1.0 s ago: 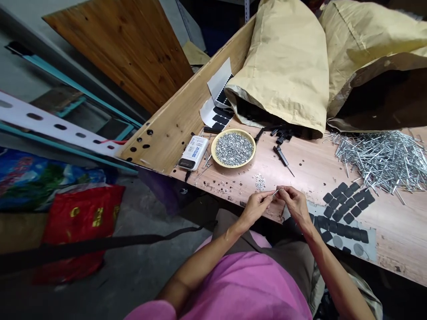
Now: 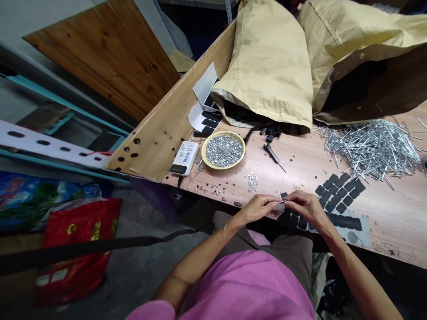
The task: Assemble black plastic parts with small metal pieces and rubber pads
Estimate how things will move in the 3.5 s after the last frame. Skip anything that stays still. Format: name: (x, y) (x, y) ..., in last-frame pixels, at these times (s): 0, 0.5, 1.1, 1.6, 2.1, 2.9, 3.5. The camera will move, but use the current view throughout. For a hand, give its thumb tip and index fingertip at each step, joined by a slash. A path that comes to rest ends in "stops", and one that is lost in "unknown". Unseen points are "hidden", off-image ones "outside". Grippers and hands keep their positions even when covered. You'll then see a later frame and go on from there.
thin metal pin: (282, 203) (288, 206) (295, 211) (305, 205) (312, 196) (336, 192) hidden
black plastic part with metal pin: (273, 155) (273, 155) (273, 155) (273, 155) (273, 155) (264, 167) (306, 184)
left hand: (278, 203)/(285, 203) (283, 207)/(291, 209) (290, 209)/(297, 207) (298, 209)/(304, 207) (321, 194)/(314, 186) (281, 167)/(283, 170) (315, 183)/(318, 183)
right hand: (283, 202)/(282, 202) (291, 207)/(288, 208) (302, 207)/(298, 210) (310, 198)/(311, 215) (309, 202)/(300, 198) (348, 197)/(338, 197) (349, 194)/(342, 200)

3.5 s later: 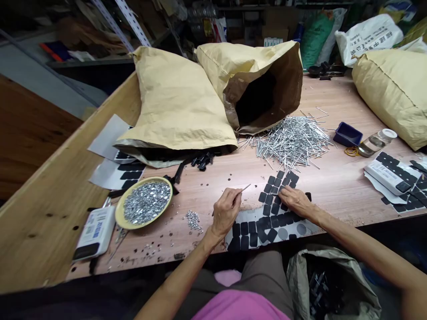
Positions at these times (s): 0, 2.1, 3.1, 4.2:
thin metal pin: hidden hidden (196, 228) (206, 240)
left hand: (239, 192)/(244, 191) (165, 246)/(175, 232) (189, 240)/(205, 223) (200, 247)/(216, 236)
right hand: (284, 185)/(284, 192) (200, 226)/(204, 226) (198, 227)/(203, 222) (206, 241)/(209, 239)

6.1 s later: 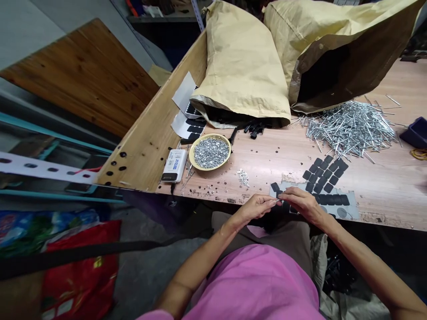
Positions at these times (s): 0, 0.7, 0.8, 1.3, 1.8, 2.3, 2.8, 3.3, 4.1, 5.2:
thin metal pin: (280, 200) (282, 190) (284, 189) (288, 191) (293, 184) (317, 183) (343, 164) hidden hidden hidden
left hand: (278, 200)/(283, 205) (280, 195)/(285, 192) (279, 194)/(285, 190) (283, 196)/(290, 191) (289, 187)/(291, 188) (311, 185)/(310, 178) (272, 193)/(275, 187) (272, 193)/(277, 186) (272, 192)/(278, 184) (260, 170)/(253, 156)
right hand: (287, 201)/(276, 200) (285, 189)/(280, 189) (285, 187)/(280, 187) (291, 190)/(287, 192) (298, 187)/(296, 196) (323, 185)/(317, 185) (341, 170)/(335, 174) (333, 174)/(325, 179) (332, 173)/(329, 179) (319, 200)/(312, 192)

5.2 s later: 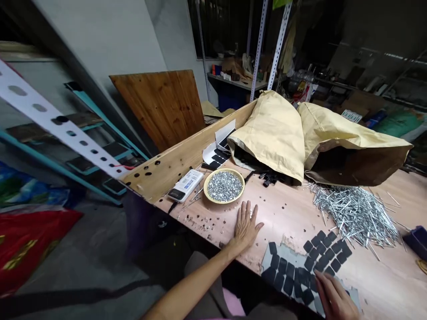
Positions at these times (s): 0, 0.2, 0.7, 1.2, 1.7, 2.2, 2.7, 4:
bunch of black plastic parts: hidden hidden hidden (267, 174) (274, 190) (276, 193) (265, 187) (264, 187)
left hand: (259, 222)/(258, 205) (271, 209)/(267, 193) (274, 201)/(269, 186) (273, 199)/(267, 182) (268, 194)/(270, 186) (274, 194)/(277, 191) (269, 183)/(270, 190) (273, 187)/(272, 187)
right hand: (316, 287)/(310, 271) (289, 210)/(284, 205) (269, 153)/(270, 143) (266, 159)/(266, 155) (276, 186)/(274, 186) (281, 192)/(281, 186) (273, 191)/(274, 190) (270, 195)/(268, 193)

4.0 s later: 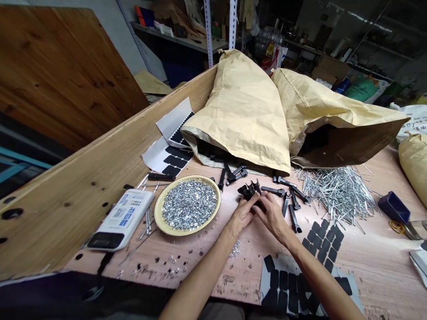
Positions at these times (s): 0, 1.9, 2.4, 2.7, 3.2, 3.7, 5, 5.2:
bunch of black plastic parts: (250, 191) (274, 221) (290, 237) (297, 244) (290, 236) (289, 233) (294, 228) (291, 232)
thin metal pin: hidden (313, 206) (324, 232) (317, 237) hidden hidden hidden hidden
thin metal pin: hidden hidden hidden hidden (325, 219) (344, 232) hidden hidden
left hand: (261, 190)/(259, 188) (287, 231)/(278, 219) (302, 252)/(295, 231) (309, 260)/(301, 241) (304, 255)/(295, 234) (300, 248)/(291, 234) (305, 246)/(297, 240) (301, 246)/(294, 242)
right hand: (259, 201)/(254, 197) (317, 207)/(314, 209) (337, 230)/(342, 219) (322, 238)/(321, 228) (326, 217)/(327, 225) (349, 236)/(340, 232) (337, 222)/(335, 220) (338, 228)/(332, 228)

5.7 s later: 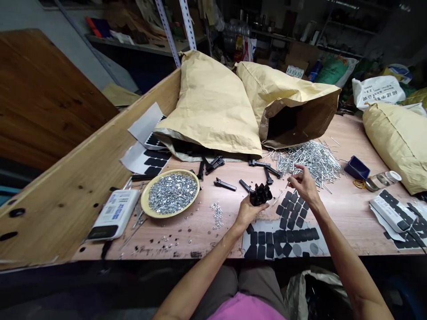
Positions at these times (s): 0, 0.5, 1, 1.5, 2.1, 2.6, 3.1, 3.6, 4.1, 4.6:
bunch of black plastic parts: (260, 195) (268, 198) (266, 200) (260, 202) (263, 194) stops
thin metal pin: (287, 180) (274, 185) (268, 189) hidden hidden hidden hidden hidden hidden hidden
thin metal pin: hidden hidden hidden hidden (277, 187) (268, 190) hidden hidden hidden hidden
thin metal pin: hidden hidden hidden hidden hidden hidden (296, 186) (296, 187) (281, 186) (264, 181)
right hand: (288, 176)/(290, 167) (279, 184)/(280, 179) (270, 190)/(266, 184) (277, 198)/(281, 204) (286, 182)/(290, 177) (271, 190)/(270, 187) (296, 175)/(295, 182) (296, 185)/(299, 177) (289, 184)/(283, 185) (277, 192)/(265, 178)

